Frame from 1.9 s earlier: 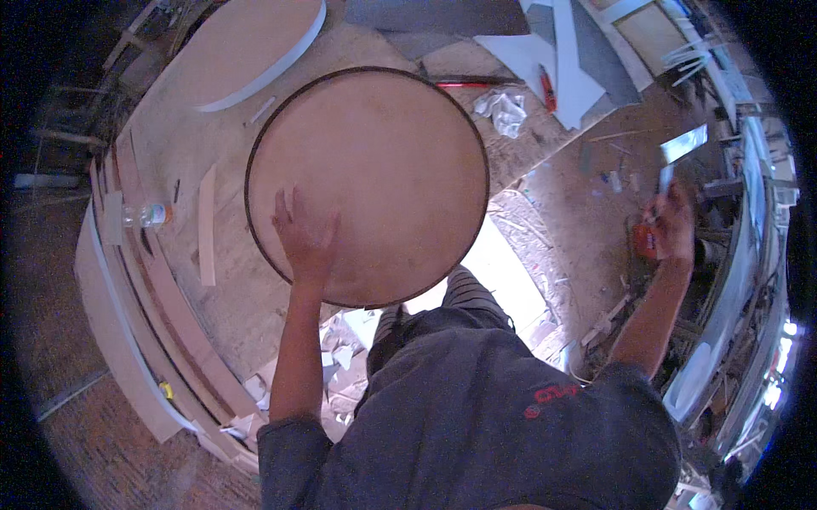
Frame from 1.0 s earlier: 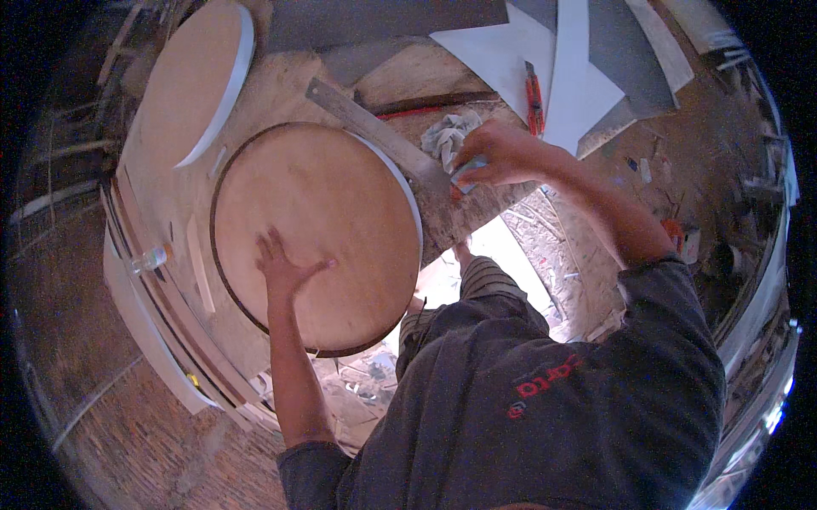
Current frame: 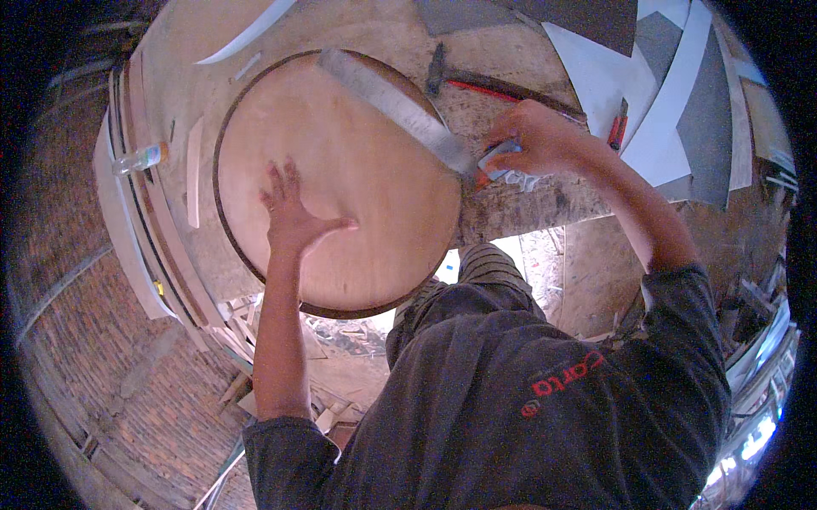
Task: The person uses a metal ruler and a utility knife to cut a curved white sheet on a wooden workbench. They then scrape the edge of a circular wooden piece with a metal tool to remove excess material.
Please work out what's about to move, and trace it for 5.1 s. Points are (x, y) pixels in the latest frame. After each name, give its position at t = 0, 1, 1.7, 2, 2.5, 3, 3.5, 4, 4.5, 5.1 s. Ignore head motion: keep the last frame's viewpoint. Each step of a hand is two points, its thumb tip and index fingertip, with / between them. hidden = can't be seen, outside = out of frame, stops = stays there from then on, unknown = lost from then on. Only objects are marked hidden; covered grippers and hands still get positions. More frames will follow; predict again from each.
metal try square with blue handle: (411, 119) (471, 134) (407, 159) (414, 152) (478, 170) (483, 185) (506, 189) (481, 210) (448, 214) (484, 208)
right hand: (496, 169)/(494, 152) (518, 215)/(520, 199) (470, 231)/(474, 214) (481, 230)/(483, 215) (474, 260)/(481, 247) (486, 261)/(489, 249) (497, 259)/(500, 251) (472, 278)/(475, 271) (440, 281)/(446, 273) (455, 274)/(462, 265)

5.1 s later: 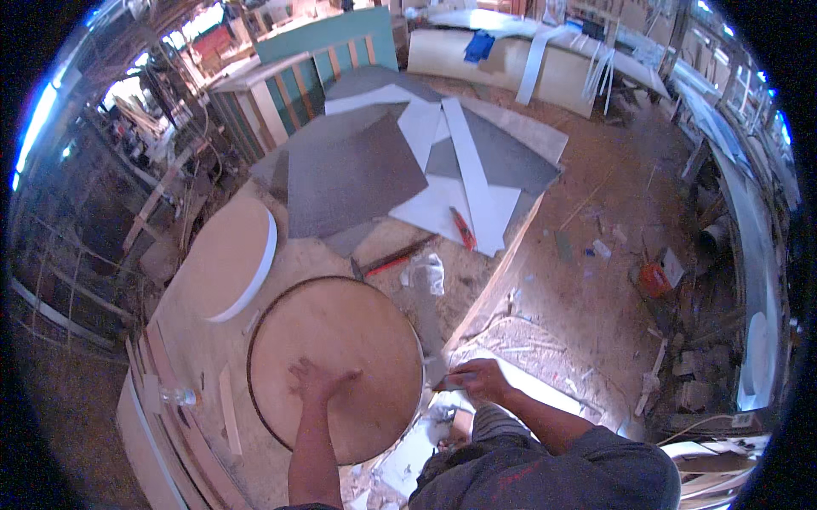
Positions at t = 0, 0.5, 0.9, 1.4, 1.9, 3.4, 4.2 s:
metal try square with blue handle: (430, 325) (525, 348) (472, 326) (493, 362) (434, 370) (419, 373) (441, 380)
left hand: (359, 375)/(298, 361) (358, 375)/(297, 362) (357, 382)/(299, 367) (359, 407)/(314, 361) (346, 415)/(310, 357) unknown
right hand: (452, 379)/(453, 374) (514, 388)/(513, 379) (483, 386)/(481, 373) (490, 413)/(496, 402) (444, 422)/(447, 410) (441, 417)/(441, 408) (438, 439)/(441, 429)

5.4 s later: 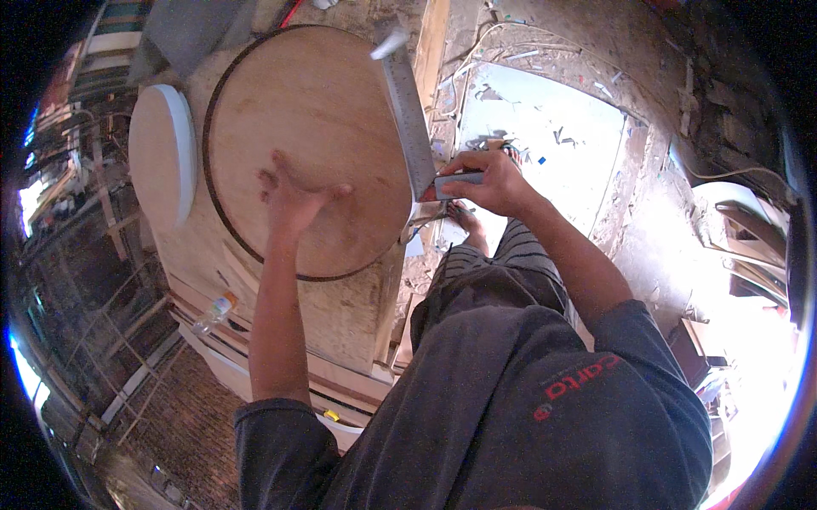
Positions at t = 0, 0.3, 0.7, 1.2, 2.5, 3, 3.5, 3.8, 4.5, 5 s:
metal try square with blue handle: (411, 121) (419, 127) (442, 143) (432, 154) (414, 167) (408, 165) (400, 180) (395, 183) (512, 144) (600, 115)
long white edge-banding offcut: hidden hidden hidden hidden hidden (352, 162) (352, 162) (352, 162) (352, 162) (345, 117)
left hand: (344, 191)/(270, 154) (346, 191)/(272, 153) (351, 184)/(274, 150) (351, 178)/(274, 144) (350, 174)/(274, 140) (351, 174)/(275, 140) (346, 171)/(275, 139) (346, 171)/(276, 137) (351, 172)/(284, 137) (383, 168)/(358, 166)
right hand: (451, 190)/(451, 176) (463, 199)/(465, 183) (464, 220)/(465, 205) (446, 232)/(452, 216) (431, 237)/(434, 222) (422, 236)/(428, 220) (427, 252)/(430, 238) (428, 252)/(430, 237) (501, 264)/(511, 210) (591, 177)/(596, 152)

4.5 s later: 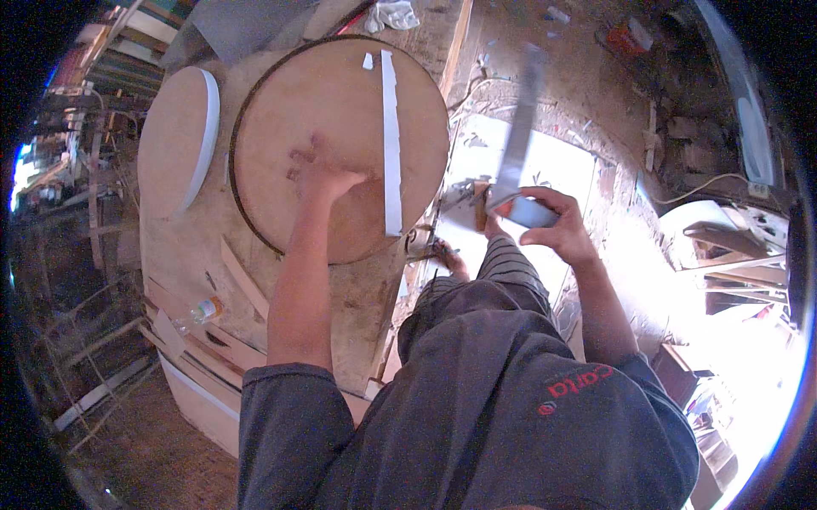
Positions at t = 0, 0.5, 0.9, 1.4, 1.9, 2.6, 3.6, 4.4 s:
metal try square with blue handle: (518, 140) (579, 125) (625, 60) (646, 30) (462, 168) (460, 165) (437, 145) (442, 128)
long white edge-banding offcut: (392, 143) (387, 112) (406, 15) hidden hidden hidden hidden hidden
left hand: (369, 176)/(312, 137) (401, 172)/(376, 171) (460, 101)/(447, 102) (288, 97)/(267, 107) (337, 95)/(291, 106) (334, 92)/(287, 103) (334, 95)/(288, 107) (336, 103)/(290, 112)
right hand: (513, 240)/(517, 197) (576, 170)/(578, 155) (620, 95)/(624, 86) (676, 49)/(668, 47) (497, 122)/(494, 133) (482, 123)/(479, 130) (458, 98)/(461, 108) (450, 76)/(454, 88)

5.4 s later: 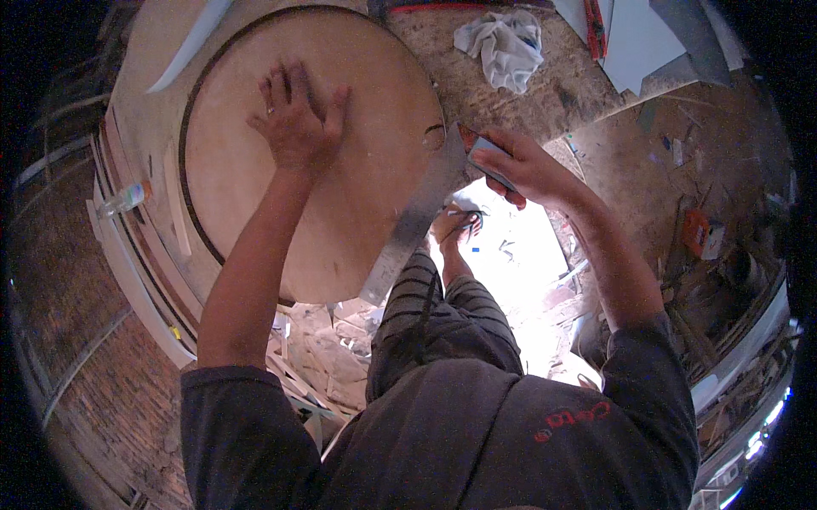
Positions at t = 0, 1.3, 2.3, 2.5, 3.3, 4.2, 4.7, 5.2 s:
metal try square with blue handle: (419, 210) (425, 174) (443, 126) (427, 124) (421, 83) (411, 79) (403, 84) (506, 57)
left hand: (348, 93)/(294, 63) (345, 106)/(296, 74) (346, 111)/(297, 78) (343, 112)/(296, 77) (347, 112)/(298, 77) (352, 115)/(300, 81) (350, 112)/(297, 78) (351, 107)/(299, 78)
right hand: (476, 152)/(476, 162) (467, 118)/(464, 120) (466, 71)/(467, 79) (450, 68)/(455, 76) (432, 35)/(421, 42) (414, 14)/(427, 24) (400, 23)/(408, 29) outside/(534, 1)

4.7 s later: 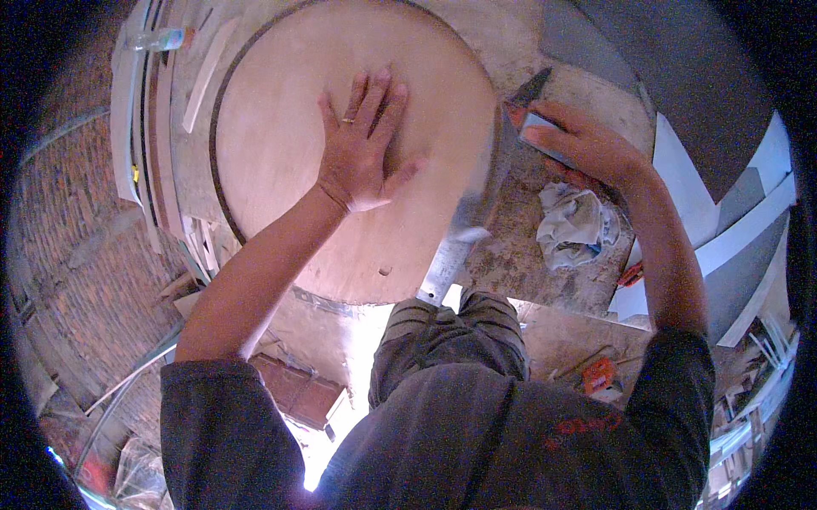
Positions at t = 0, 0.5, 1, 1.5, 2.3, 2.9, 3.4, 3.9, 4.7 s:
metal try square with blue handle: (477, 198) (560, 265) (603, 168) (603, 168) (603, 168) (603, 168) (603, 168) (603, 168) (656, 243)
round wooden panel with dark rim: (355, 148) (355, 148) (355, 148) (362, 147) (350, 154) (310, 152) (322, 174) (311, 174) (302, 183)
left hand: (419, 158)/(402, 90) (423, 149)/(404, 85) (396, 279)/(384, 248) (355, 268)/(368, 252) (329, 277)/(346, 261) (258, 249)/(273, 241) (255, 225)/(262, 206) (312, 279)/(286, 253) (339, 287)/(337, 279)
right hand: (529, 131)/(530, 129) (650, 220)/(634, 213) (629, 248)/(636, 243) (544, 190)/(574, 165) (516, 94)/(540, 69) (423, 142)/(453, 112) (400, 260)/(435, 227) (589, 237)/(602, 237) (661, 257)/(656, 247)

